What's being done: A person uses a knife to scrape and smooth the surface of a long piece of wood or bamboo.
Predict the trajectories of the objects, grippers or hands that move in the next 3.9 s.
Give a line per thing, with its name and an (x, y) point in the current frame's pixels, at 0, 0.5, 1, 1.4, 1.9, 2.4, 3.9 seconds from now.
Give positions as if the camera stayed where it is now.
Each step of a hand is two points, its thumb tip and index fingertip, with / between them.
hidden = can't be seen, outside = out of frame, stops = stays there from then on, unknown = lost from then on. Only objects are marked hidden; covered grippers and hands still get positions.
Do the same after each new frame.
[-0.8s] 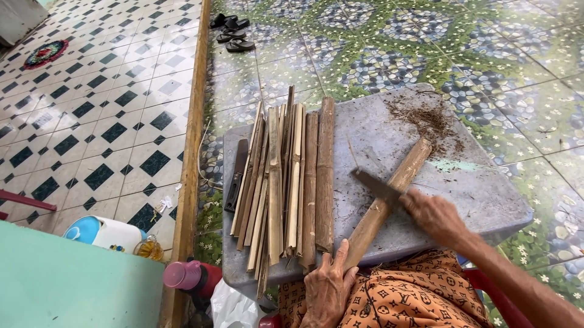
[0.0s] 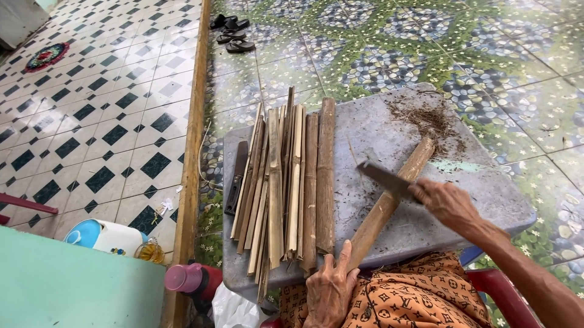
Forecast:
broad-bladed knife: (392, 182) (390, 191) (412, 168) (411, 164) (412, 168) stops
right hand: (418, 190)/(421, 192) (416, 200)/(417, 205) (435, 176)/(428, 160) (419, 179)/(418, 156) (425, 185)/(422, 160) stops

